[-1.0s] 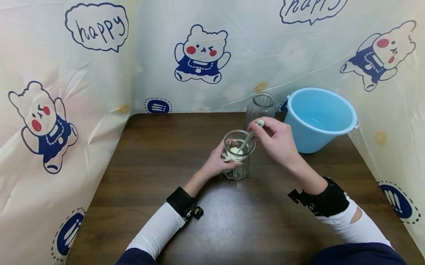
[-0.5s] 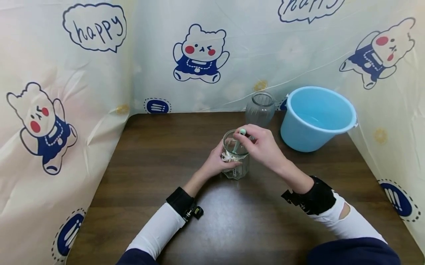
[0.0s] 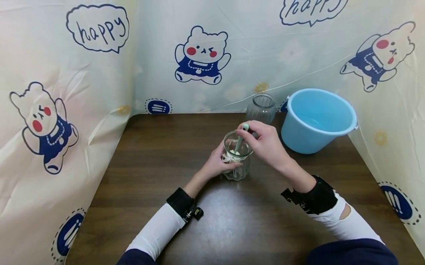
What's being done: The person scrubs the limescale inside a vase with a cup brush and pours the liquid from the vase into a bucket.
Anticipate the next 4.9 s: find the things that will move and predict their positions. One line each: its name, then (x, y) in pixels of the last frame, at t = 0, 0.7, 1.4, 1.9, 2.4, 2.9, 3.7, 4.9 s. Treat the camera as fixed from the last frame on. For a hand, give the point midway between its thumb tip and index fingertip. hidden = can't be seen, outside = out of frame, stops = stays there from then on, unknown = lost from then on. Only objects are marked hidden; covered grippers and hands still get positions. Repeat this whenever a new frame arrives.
green-handled sponge cup brush: (238, 146) (243, 139) (289, 146) (300, 181) (306, 194) (305, 198) (305, 199) (328, 227)
left hand: (232, 151) (232, 153) (232, 153) (232, 153) (232, 153) (232, 153) (232, 153) (201, 149)
right hand: (232, 133) (244, 114) (290, 101) (273, 147) (268, 162) (269, 169) (269, 167) (233, 152)

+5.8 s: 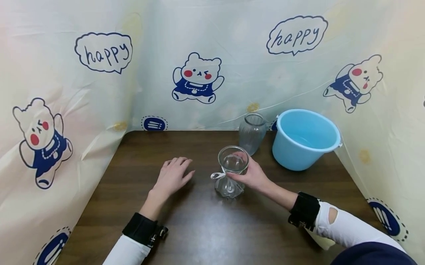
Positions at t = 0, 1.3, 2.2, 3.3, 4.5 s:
clear glass vase with white ribbon: (231, 172) (355, 161) (352, 117) (351, 115) (349, 137)
right hand: (225, 164) (351, 148) (345, 105) (316, 122) (350, 128)

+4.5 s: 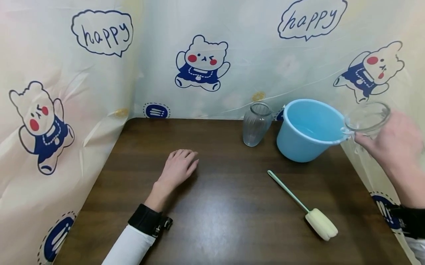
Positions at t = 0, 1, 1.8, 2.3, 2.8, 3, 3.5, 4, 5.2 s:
clear glass vase with white ribbon: (363, 131) (282, 155) (226, 139) (220, 130) stops
left hand: (192, 158) (190, 160) (188, 162) (188, 162) (189, 163) (190, 164) (193, 163) (202, 161) (253, 116)
right hand: (364, 122) (276, 143) (219, 128) (212, 120) (223, 132) (227, 145) (241, 162) (248, 165) (257, 169)

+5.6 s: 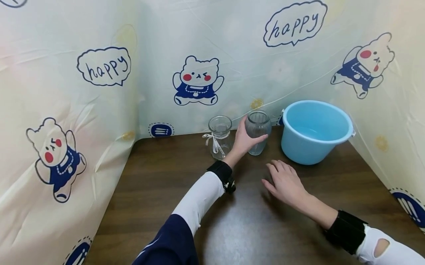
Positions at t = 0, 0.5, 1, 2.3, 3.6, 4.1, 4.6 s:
ribbed grey glass vase: (257, 132) (251, 144) (237, 163) (230, 168) (229, 161) stops
left hand: (250, 125) (244, 137) (230, 157) (223, 164) (219, 156) (212, 170) (201, 166)
right hand: (259, 174) (257, 176) (255, 176) (252, 178) (258, 174) (274, 184) (280, 191)

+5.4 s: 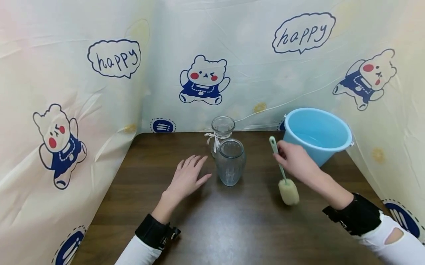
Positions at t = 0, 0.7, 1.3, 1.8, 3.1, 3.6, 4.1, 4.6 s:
green-handled sponge cup brush: (283, 174) (274, 126) (246, 122) (240, 134) (236, 156) (237, 156) (233, 156) (233, 151)
left hand: (202, 166) (202, 168) (202, 170) (202, 169) (204, 169) (212, 159) (224, 153) (223, 154)
right hand: (268, 155) (270, 105) (248, 101) (237, 116) (237, 145) (236, 143) (229, 145) (230, 135)

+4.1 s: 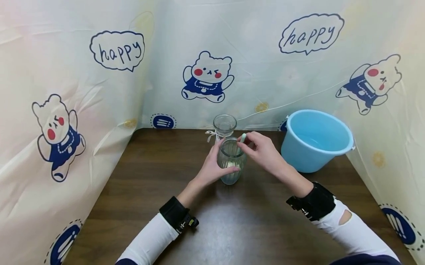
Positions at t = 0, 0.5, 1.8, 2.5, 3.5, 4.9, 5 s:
green-handled sponge cup brush: (236, 155) (237, 151) (235, 145) (239, 137) (237, 148) stops
right hand: (232, 144) (234, 134) (231, 128) (240, 116) (233, 132) stops

